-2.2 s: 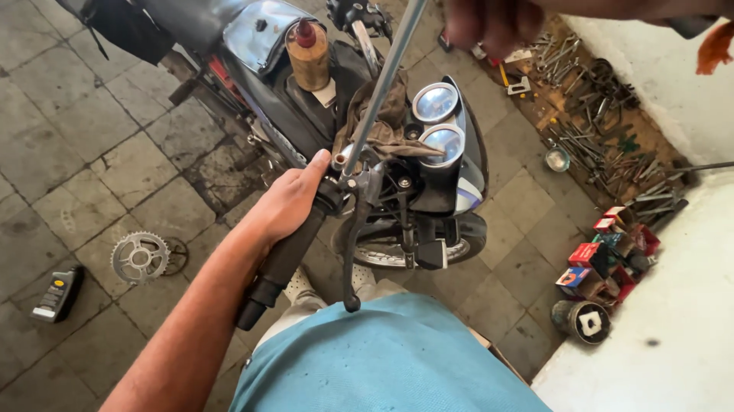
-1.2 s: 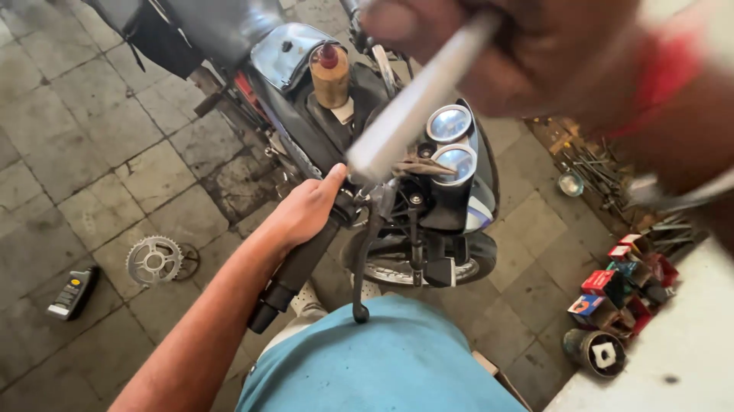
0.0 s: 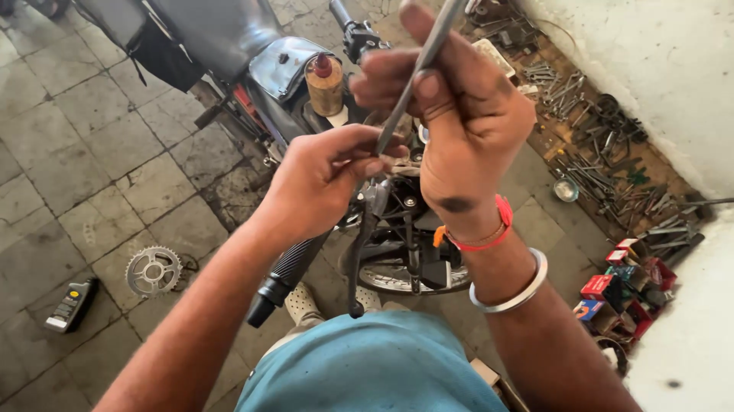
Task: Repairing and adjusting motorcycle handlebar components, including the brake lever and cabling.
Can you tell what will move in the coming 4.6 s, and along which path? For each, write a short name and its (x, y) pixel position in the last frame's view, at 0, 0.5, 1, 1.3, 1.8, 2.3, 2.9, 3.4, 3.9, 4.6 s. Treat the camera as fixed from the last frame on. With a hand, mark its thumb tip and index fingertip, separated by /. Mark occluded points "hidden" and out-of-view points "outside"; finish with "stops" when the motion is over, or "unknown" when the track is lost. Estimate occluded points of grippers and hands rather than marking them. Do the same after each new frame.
metal T-handle socket wrench: (422, 65) (433, 59) (439, 53) (432, 58) (438, 62) (440, 63) (479, 87) (446, 94) (452, 91) (371, 106)
left hand: (384, 165)/(391, 149) (394, 160)/(393, 142) (395, 159)/(388, 140) (389, 160)/(403, 145) (397, 149)/(401, 131) (393, 153)/(405, 131) (395, 162)/(381, 144) (354, 181)/(357, 171) (361, 187)/(361, 174) (341, 164)/(336, 157)
right hand: (421, 69)/(416, 28) (405, 77)/(417, 36) (400, 85)/(412, 61) (422, 85)/(424, 28) (428, 71)/(438, 15) (436, 73)/(435, 22) (427, 76)/(435, 37) (410, 90)/(421, 57) (424, 95)/(417, 99) (379, 50)/(372, 62)

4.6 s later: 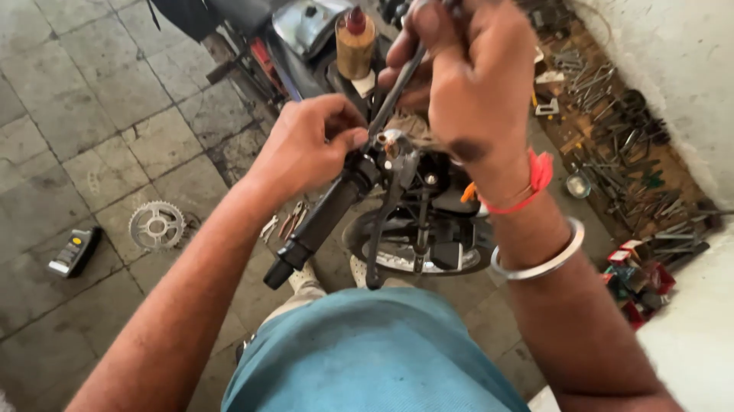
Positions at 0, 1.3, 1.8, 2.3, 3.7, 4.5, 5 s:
metal T-handle socket wrench: (409, 69) (407, 74) (414, 70) (440, 52) (458, 30) (433, 41) (415, 41)
black switch housing cover: (364, 162) (364, 162) (364, 162) (364, 162) (364, 162) (358, 159) (349, 147)
left hand: (361, 134)/(357, 126) (358, 126)/(355, 124) (359, 124)/(356, 123) (366, 114)/(362, 117) (358, 132)/(360, 127) (384, 177)/(347, 161) (381, 161)/(347, 147)
right hand: (428, 4)/(417, 18) (418, 8)/(424, 29) (441, 13)/(427, 30) (456, 22)/(460, 7) outside outside outside

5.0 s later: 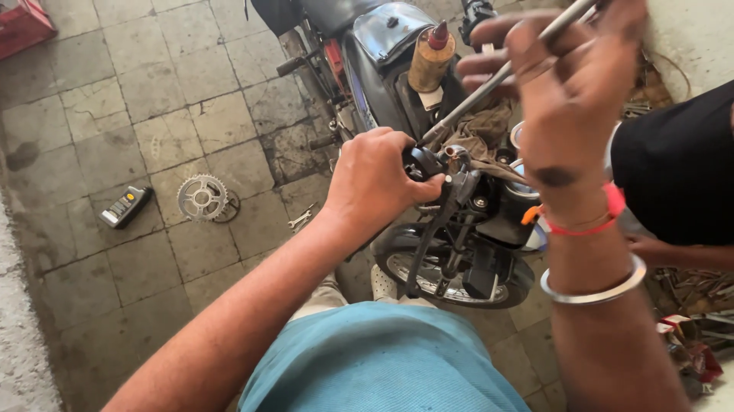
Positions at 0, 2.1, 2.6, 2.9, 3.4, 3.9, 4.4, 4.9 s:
metal T-handle socket wrench: (505, 73) (686, 339) (664, 339) (614, 317) (534, 190) (488, 151) (474, 148) (483, 157)
black switch housing cover: (420, 164) (396, 98) (391, 93) (392, 93) (387, 93) (392, 83) stops
left hand: (438, 181)/(408, 161) (393, 123)/(405, 84) (393, 113)/(388, 83) (395, 110)/(388, 86) (393, 117)/(378, 82) (339, 167)/(323, 144) (319, 193)/(312, 186) (381, 188)/(374, 172)
right hand: (529, 24)/outside (670, 392)/(640, 338) (631, 370)/(609, 357) (595, 372)/(582, 380) (563, 235)/(563, 204) (530, 188)/(516, 159) (500, 180)/(494, 157) (496, 219)/(499, 208)

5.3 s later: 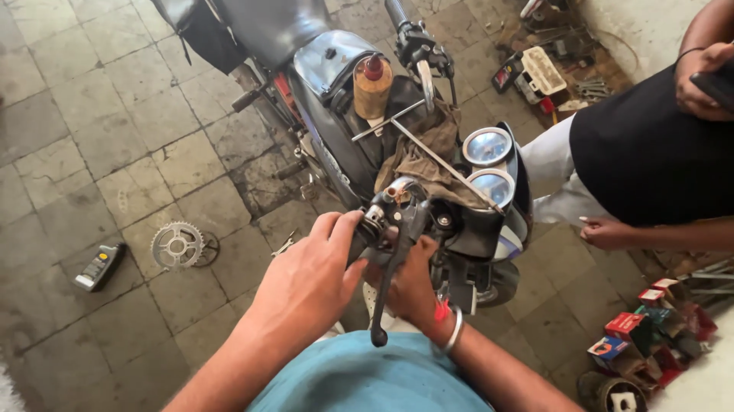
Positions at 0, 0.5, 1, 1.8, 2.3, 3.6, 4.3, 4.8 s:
black switch housing with cables: (374, 237) (374, 242) (378, 236) (388, 239) (388, 236) (389, 229) (393, 232) (387, 227)
left hand: (364, 267)/(355, 215) (350, 269)/(368, 219) (342, 268)/(373, 212) (360, 277)/(383, 208) (364, 276)/(386, 206) (351, 267)/(387, 201) (382, 251)/(397, 218) (376, 251)/(395, 218)
right hand: (367, 270)/(369, 253) (364, 251)/(375, 248) (361, 247)/(369, 220) (379, 250)/(388, 235) (378, 245)/(381, 229) (376, 232)/(381, 226) (378, 232)/(392, 225) (379, 231)/(388, 226)

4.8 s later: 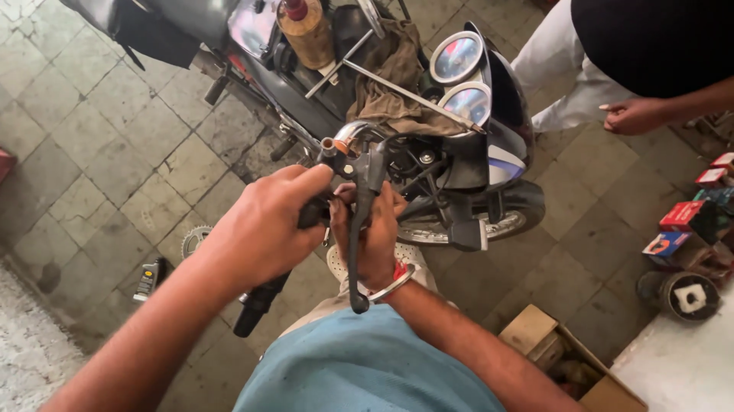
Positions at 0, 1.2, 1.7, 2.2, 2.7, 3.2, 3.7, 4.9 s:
black switch housing with cables: (341, 197) (354, 211) (374, 259) (432, 294) (496, 278) (482, 275) (471, 263) (474, 266)
left hand: (320, 230)/(330, 189) (313, 243)/(311, 198) (230, 193)/(229, 182) (459, 335)/(445, 261) (513, 303)/(507, 259) (488, 295)/(489, 260) (464, 289)/(474, 253) (457, 291)/(476, 256)
right hand: (333, 204)/(340, 196) (346, 208)/(356, 192) (357, 260)/(359, 252) (459, 295)/(457, 285) (559, 270)/(548, 255) (516, 277)/(515, 265) (504, 257)/(500, 254) (496, 261)/(494, 255)

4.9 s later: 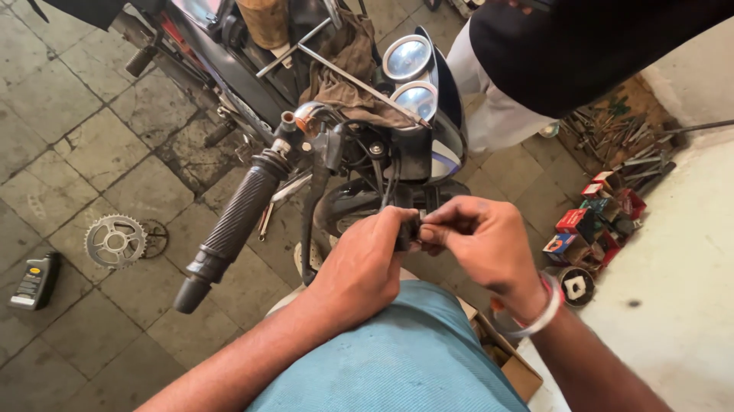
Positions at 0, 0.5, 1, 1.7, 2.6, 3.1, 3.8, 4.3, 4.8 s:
black switch housing with cables: (408, 232) (415, 243) (409, 245) (404, 259) (402, 265) (391, 262) (389, 267) (380, 265) (370, 264)
left hand: (393, 254)/(411, 219) (408, 263)/(420, 233) (403, 256)/(417, 237) (410, 268)/(412, 233) (411, 270)/(407, 256) (396, 266)/(395, 249) (390, 282)/(395, 261) (384, 275)/(390, 262) (371, 273)/(383, 261)
right hand: (428, 229)/(427, 224) (436, 252)/(444, 238) (433, 253)/(445, 242) (415, 284)/(432, 274) (428, 267)/(438, 285) (427, 273)/(436, 294) (415, 267)/(423, 282) (406, 270)/(414, 277) (403, 267)/(405, 283)

